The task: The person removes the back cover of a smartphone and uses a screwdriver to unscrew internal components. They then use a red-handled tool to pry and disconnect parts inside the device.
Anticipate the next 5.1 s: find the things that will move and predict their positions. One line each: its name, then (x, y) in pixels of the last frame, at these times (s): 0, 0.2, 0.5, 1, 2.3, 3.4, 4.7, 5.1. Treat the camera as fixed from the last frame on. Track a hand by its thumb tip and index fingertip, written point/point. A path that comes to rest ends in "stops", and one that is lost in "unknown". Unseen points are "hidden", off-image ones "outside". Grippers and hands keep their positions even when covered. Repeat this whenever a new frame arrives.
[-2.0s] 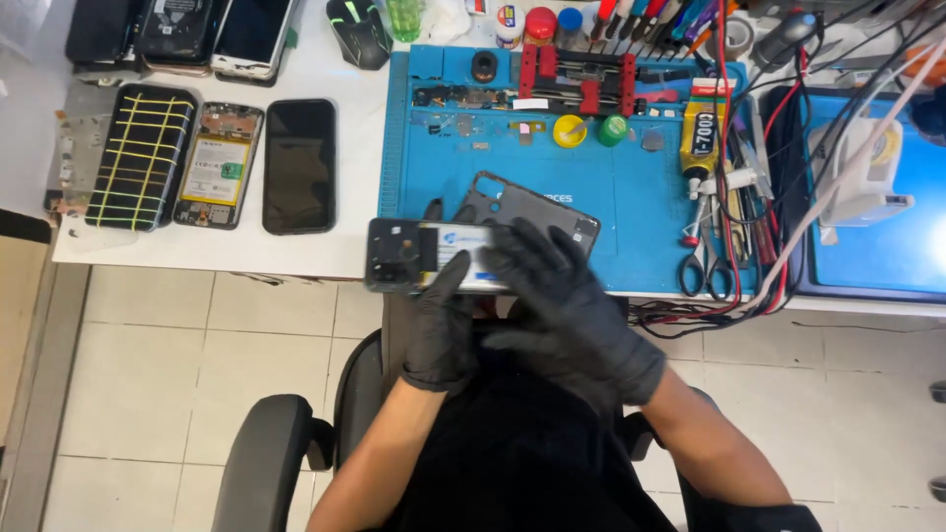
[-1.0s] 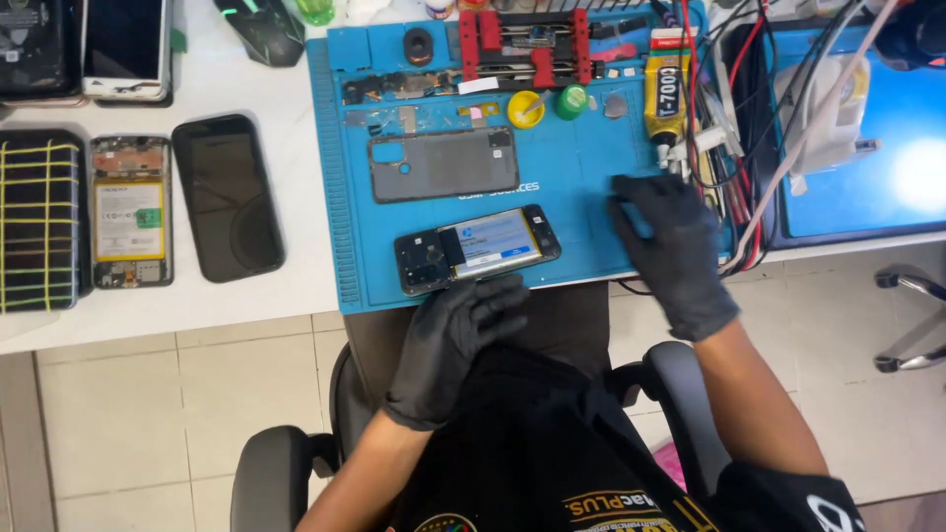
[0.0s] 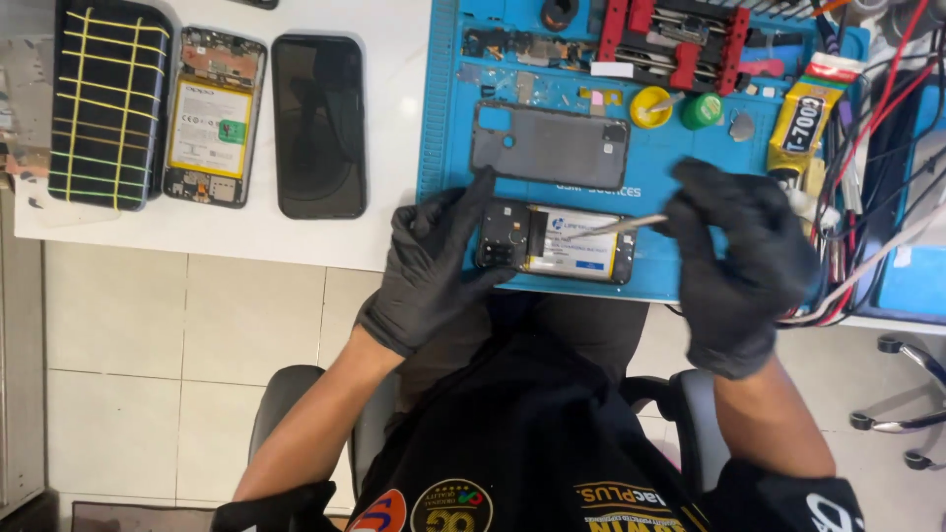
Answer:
silver precision screwdriver: (636, 223) (588, 180) (572, 179) hidden (558, 181) hidden hidden hidden
left hand: (509, 271)/(488, 178) (515, 261)/(484, 179) (515, 267)/(480, 177) (514, 267)/(483, 176) (513, 262)/(487, 186) (517, 204)/(528, 156) (547, 184)/(561, 169) (562, 142)/(566, 125)
right hand: (674, 186)/(689, 174) (597, 157)/(612, 124) (580, 152)/(580, 123) (544, 165)/(543, 165) (531, 213)/(531, 155) (556, 174)/(564, 177) (548, 219)/(534, 213) (509, 223)/(526, 157)

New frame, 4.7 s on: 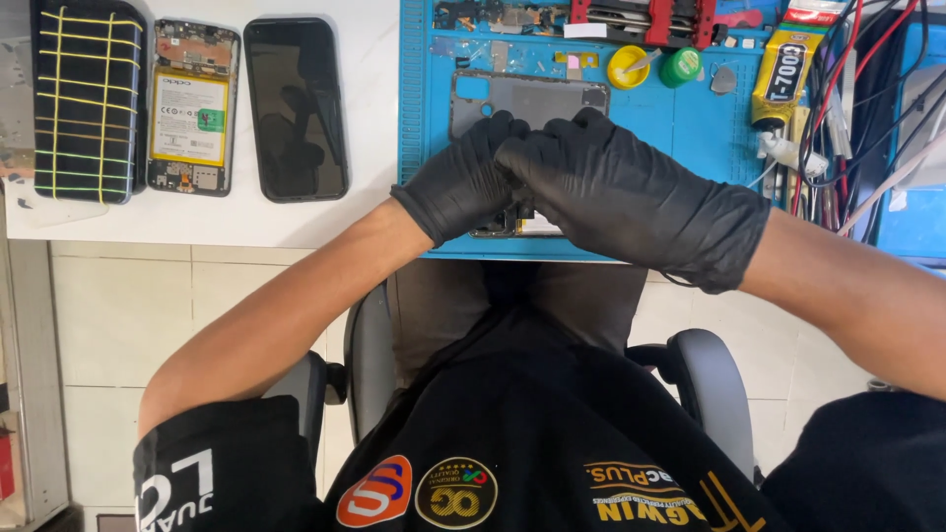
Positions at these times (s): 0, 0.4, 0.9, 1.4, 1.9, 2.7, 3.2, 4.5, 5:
silver precision screwdriver: hidden hidden hidden (564, 160) (546, 189) (525, 196) (526, 196) hidden hidden
left hand: (530, 151)/(542, 133) (543, 108)/(545, 88) (476, 97)/(493, 91) (493, 98)/(500, 109) (552, 98)/(580, 35) (554, 107)/(571, 65) (555, 105)/(567, 79) (498, 126)/(528, 97) (516, 115)/(527, 104)
right hand: (530, 181)/(515, 176) (492, 189)/(503, 120) (501, 166)/(519, 159) (566, 171)/(545, 154) (540, 181)/(533, 156) (525, 175)/(529, 171) (528, 174)/(531, 169) (542, 170)/(541, 162) unknown

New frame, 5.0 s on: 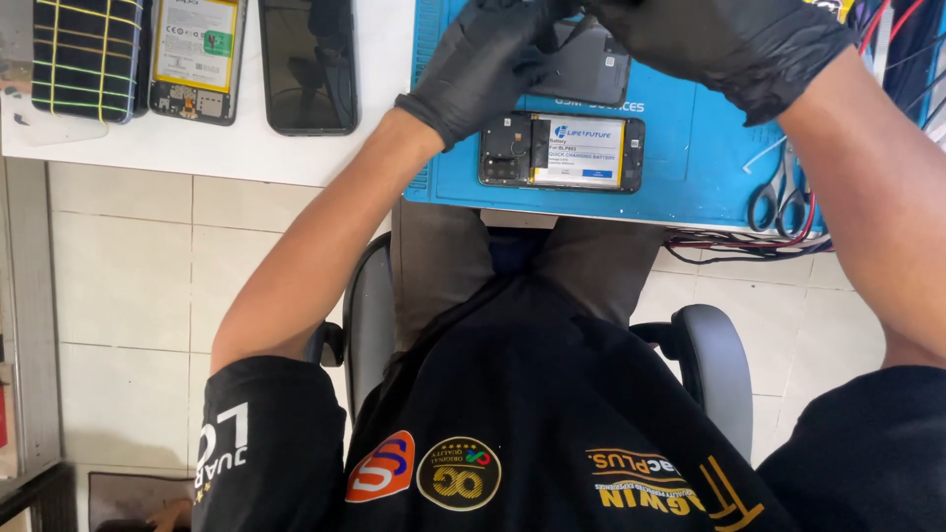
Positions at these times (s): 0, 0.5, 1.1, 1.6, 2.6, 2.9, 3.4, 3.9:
silver precision screwdriver: hidden (628, 38) (668, 90) (678, 95) (684, 104) (698, 131) (683, 131) hidden
left hand: (533, 58)/(545, 42) (586, 48)/(600, 23) (546, 29)/(561, 27) (597, 112)/(654, 65) (627, 101)/(663, 90) (628, 99)/(659, 93) (538, 41)/(602, 32) (516, 40)/(581, 9)

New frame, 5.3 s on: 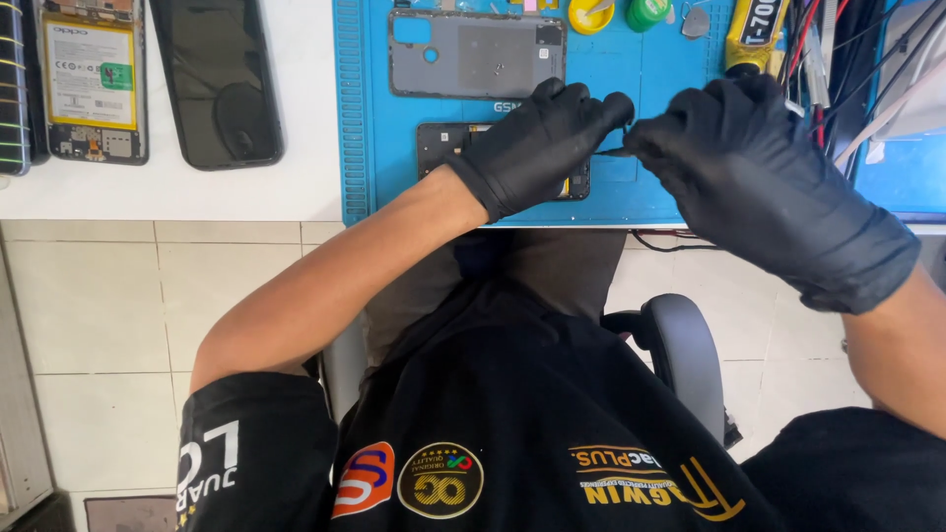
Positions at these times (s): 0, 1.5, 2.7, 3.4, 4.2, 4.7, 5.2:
silver precision screwdriver: (627, 151) (611, 167) (624, 163) (611, 155) (609, 155) (614, 147) (602, 153)
left hand: (558, 134)/(617, 121) (450, 57)/(499, 39) (530, 153)/(595, 148) (471, 70)/(492, 62) (509, 96)/(522, 90) (542, 171)/(564, 136) (555, 163)/(575, 111)
right hand: (648, 146)/(640, 133) (626, 163)/(599, 113) (629, 148)/(645, 149) (623, 133)/(646, 136) (619, 133)/(644, 136) (593, 160)/(592, 103) (598, 154)/(576, 98)

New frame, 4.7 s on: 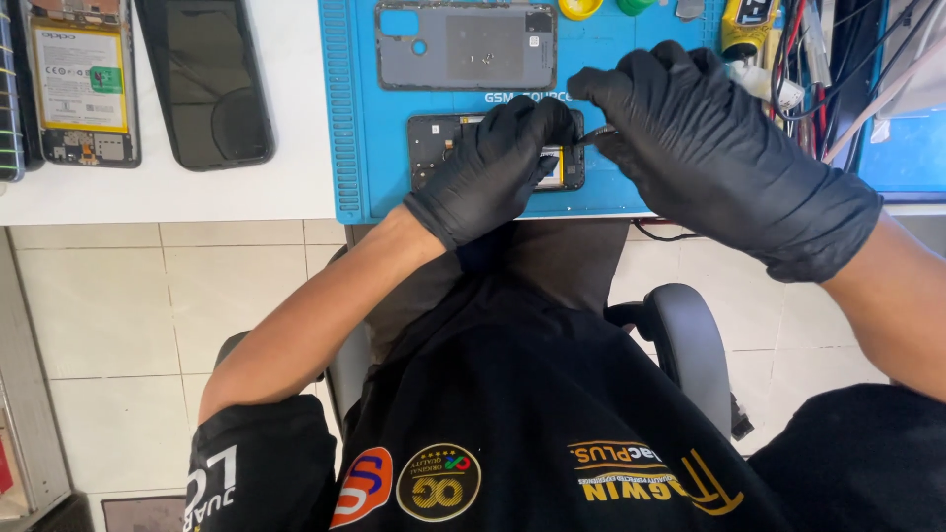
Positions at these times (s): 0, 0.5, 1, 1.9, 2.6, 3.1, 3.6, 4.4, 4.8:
silver precision screwdriver: (606, 133) (594, 139) (613, 128) (618, 169) (609, 180) (615, 173) (625, 168) (653, 180) (607, 181)
left hand: (536, 161)/(557, 124) (549, 153)/(567, 98) (533, 134)/(574, 112) (556, 153)/(591, 129) (451, 48)/(470, 31) (548, 174)/(574, 133) (566, 176)/(582, 153) (578, 150)/(589, 158) (436, 44)/outside
right hand: (586, 146)/(582, 88) (591, 140)/(566, 83) (591, 138)/(588, 101) (634, 155)/(626, 151) (621, 166)/(611, 158) (606, 189)/(591, 128) (597, 181)/(607, 143) (680, 171)/(668, 165) (625, 167)/(619, 158)

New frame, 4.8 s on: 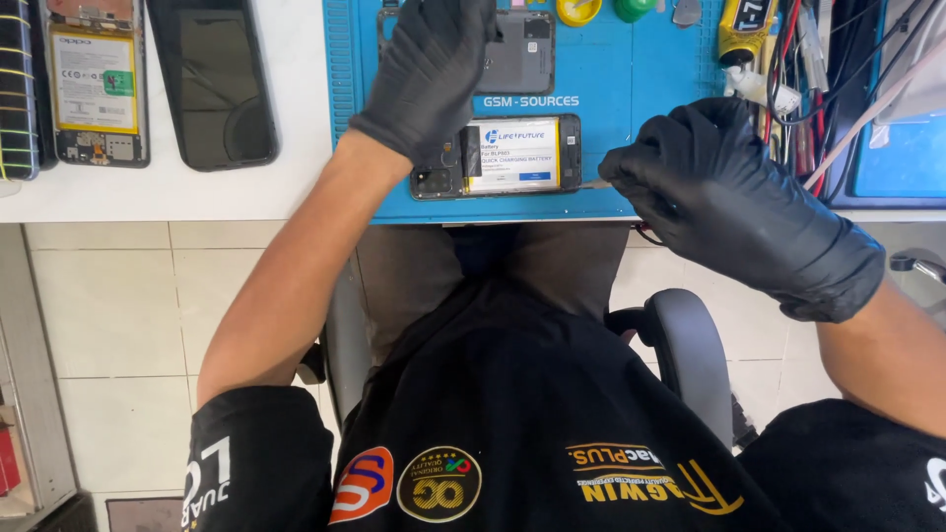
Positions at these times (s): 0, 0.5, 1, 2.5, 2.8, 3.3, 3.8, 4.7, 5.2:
silver precision screwdriver: (603, 183) (599, 180) (595, 177) (679, 132) (675, 121) (483, 176) (475, 181) (460, 191) (538, 169)
left hand: (436, 49)/outside (530, 156)/(550, 118) (556, 184)/(549, 151) (568, 166)/(583, 183) (485, 119)/(542, 104) (423, 37)/(448, 22) (446, 179)/(431, 157) (457, 179)/(449, 159) (455, 176)/(472, 177)
right hand: (621, 169)/(615, 160) (592, 171)/(602, 148) (580, 190)/(573, 139) (720, 123)/(702, 117) (707, 104)/(691, 107) (497, 160)/(502, 160) (452, 171)/(419, 143) (466, 178)/(486, 174) (576, 160)/(553, 151)

